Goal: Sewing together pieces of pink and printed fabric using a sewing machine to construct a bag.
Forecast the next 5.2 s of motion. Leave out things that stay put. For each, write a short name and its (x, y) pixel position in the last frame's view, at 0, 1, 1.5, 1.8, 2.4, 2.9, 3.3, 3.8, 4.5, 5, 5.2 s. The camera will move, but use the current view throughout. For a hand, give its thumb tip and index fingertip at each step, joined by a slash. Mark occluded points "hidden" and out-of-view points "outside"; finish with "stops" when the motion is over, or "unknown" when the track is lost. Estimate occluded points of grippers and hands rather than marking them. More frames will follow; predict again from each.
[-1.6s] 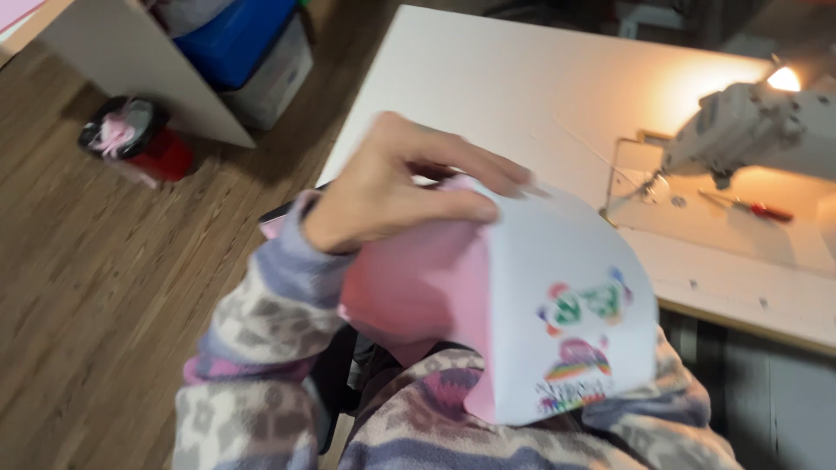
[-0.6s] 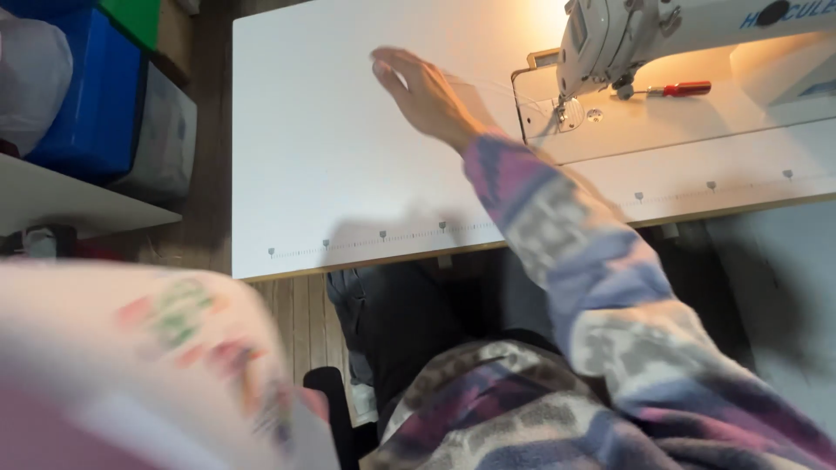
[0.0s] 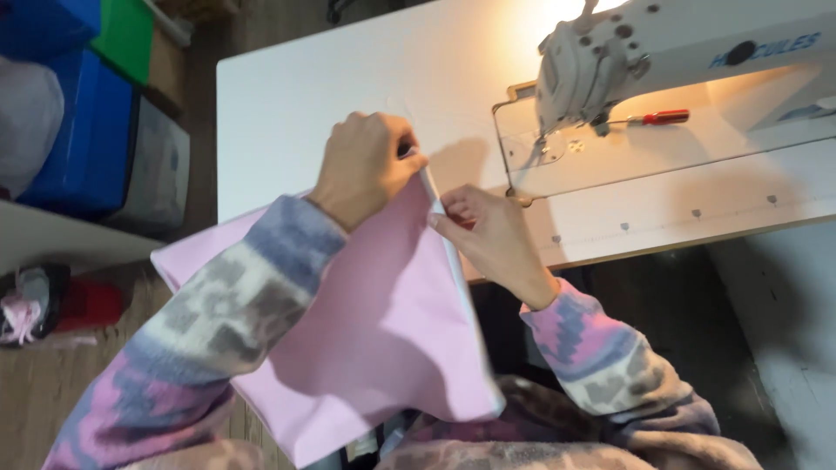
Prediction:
pink and printed fabric bag: (359, 320) (348, 332) (349, 351) (349, 354) (359, 365) (387, 335) (427, 303) (446, 266) (448, 275) (445, 267) (448, 263)
left hand: (423, 157)/(412, 155) (386, 213)/(384, 196) (366, 230)/(367, 212) (372, 237)/(371, 222) (378, 258)/(381, 243) (446, 217)/(443, 205) (525, 206)/(520, 200) (528, 196)/(527, 188) (531, 193)/(532, 185) stops
right hand: (433, 216)/(446, 199) (430, 242)/(437, 209) (405, 253)/(412, 231) (402, 258)/(407, 246) (398, 261)/(405, 248) (457, 240)/(460, 232) (534, 219)/(532, 212) (540, 211)/(544, 194) (541, 222)/(545, 212) (540, 219)/(544, 203) (535, 223)/(541, 208)

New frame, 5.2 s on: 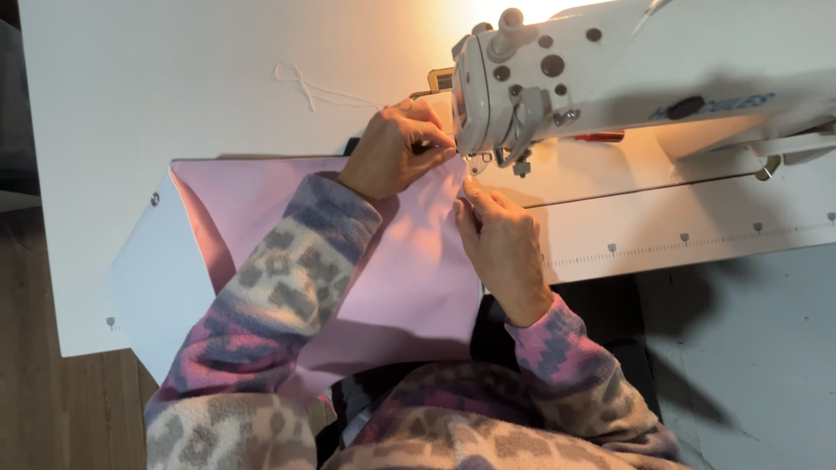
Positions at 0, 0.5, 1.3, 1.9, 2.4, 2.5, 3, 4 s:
pink and printed fabric bag: (366, 274) (284, 275) (294, 289) (295, 276) stops
left hand: (450, 155)/(449, 146) (457, 196)/(456, 188) (467, 201)/(464, 193) (470, 197)/(469, 187) (475, 190)/(476, 181) stops
right hand: (460, 203)/(465, 180) (453, 225)/(457, 200) (575, 216)/(583, 219) (580, 213)/(589, 216) stops

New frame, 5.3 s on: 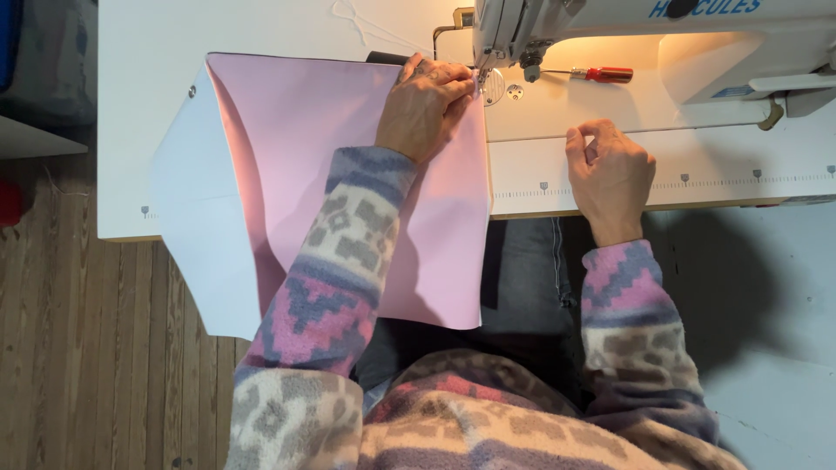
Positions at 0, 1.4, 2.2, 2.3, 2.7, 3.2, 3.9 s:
pink and printed fabric bag: (307, 189) (327, 201) (327, 199) (324, 200) (329, 198) (333, 212) (332, 210)
left hand: (469, 98)/(472, 92) (461, 169)/(474, 154) (441, 194)/(475, 180) (443, 201)/(477, 186) (450, 182)/(467, 151) (454, 186)/(472, 158) (447, 187)/(474, 161)
right hand: (572, 131)/(580, 138) (480, 259)/(472, 261) (489, 224)/(486, 224) (485, 227)/(484, 228) (486, 240)/(483, 243) (495, 267)/(487, 268) (496, 273)/(488, 274)

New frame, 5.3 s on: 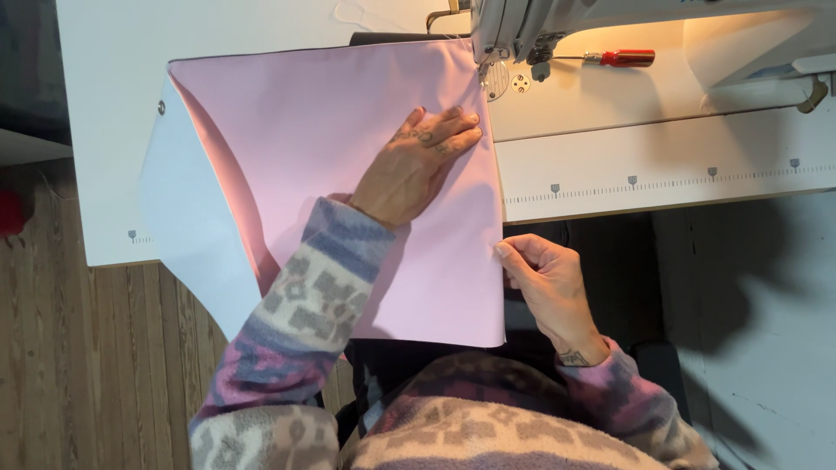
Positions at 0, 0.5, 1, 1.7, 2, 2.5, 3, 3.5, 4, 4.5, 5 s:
pink and printed fabric bag: (324, 183) (313, 144) (320, 141) (294, 146) (296, 147) (299, 143) (306, 139) (305, 134) (319, 126) stops
left hand: (452, 155)/(476, 130) (448, 107)/(469, 85) (470, 163)/(485, 128) (443, 158)/(462, 132) (439, 162)/(463, 128) (436, 186)/(475, 175) (440, 194)/(489, 188) (441, 213)/(481, 189) (468, 197)/(465, 133) stops
right hand: (501, 250)/(491, 251) (499, 236)/(492, 235) (504, 237)/(496, 236) (483, 245)/(474, 246) (477, 248)/(472, 248) (479, 246)/(476, 247) (483, 225)/(474, 227) (477, 236)/(476, 235) (492, 248)/(489, 252) stops

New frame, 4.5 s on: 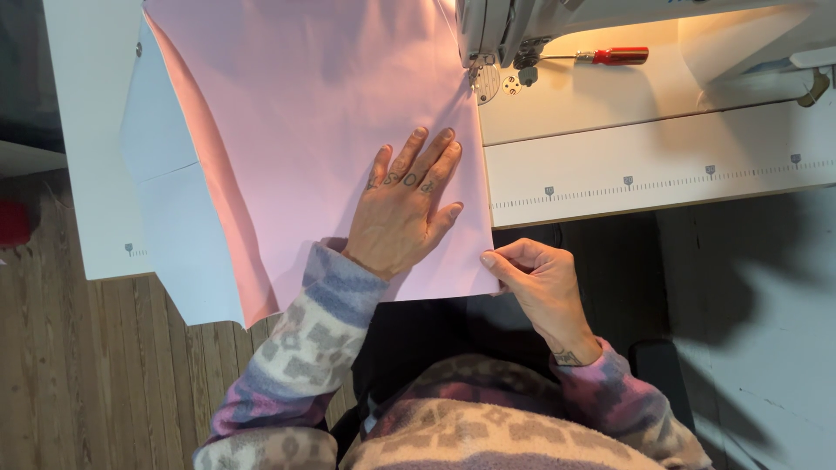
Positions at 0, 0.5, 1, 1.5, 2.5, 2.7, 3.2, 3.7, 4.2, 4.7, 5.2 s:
pink and printed fabric bag: (313, 146) (311, 147) (311, 143) (304, 126) (295, 106) (297, 101) (294, 85) (290, 72) (287, 62) (289, 55) (294, 56)
left hand: (458, 209)/(453, 148) (456, 208)/(451, 147) (449, 197)/(447, 134) (445, 174)/(442, 112) (440, 138)/(437, 80) (440, 135)/(438, 76) (432, 119)/(434, 60) (433, 107)/(435, 47) (431, 89)/(433, 29) (435, 78)/(434, 15) (465, 144)/(467, 78)
right hand: (488, 256)/(486, 260) (485, 256)/(482, 258) (491, 242)/(487, 245) (493, 233)/(487, 234) (494, 242)/(488, 238) (490, 246)/(484, 248) (487, 251)/(480, 255) (485, 251)/(479, 254) (491, 252)/(486, 251) (490, 263)/(493, 257) (495, 260)/(496, 255)

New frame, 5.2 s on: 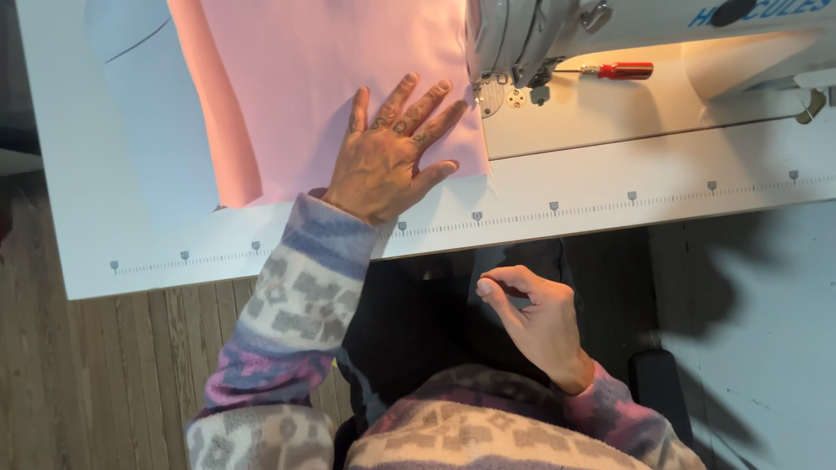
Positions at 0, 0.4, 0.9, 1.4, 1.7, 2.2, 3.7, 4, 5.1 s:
pink and printed fabric bag: (287, 78) (287, 79) (271, 68) (285, 57) (288, 54) (302, 54) (234, 171) (209, 197) (122, 325)
left hand: (457, 168)/(460, 104) (458, 162)/(458, 106) (446, 135)/(449, 83) (443, 109)/(454, 53) (444, 102)/(469, 53) (440, 103)/(466, 56) (431, 197)/(399, 143) (406, 227)/(373, 178) (288, 276)/(267, 259)
right hand: (485, 283)/(487, 278) (482, 286)/(483, 279) (480, 283)/(481, 276) (481, 294)/(482, 287) (474, 311)/(477, 306) (495, 317)/(491, 313) (519, 276)/(514, 277) (538, 251)/(535, 254) (513, 209)/(522, 181)

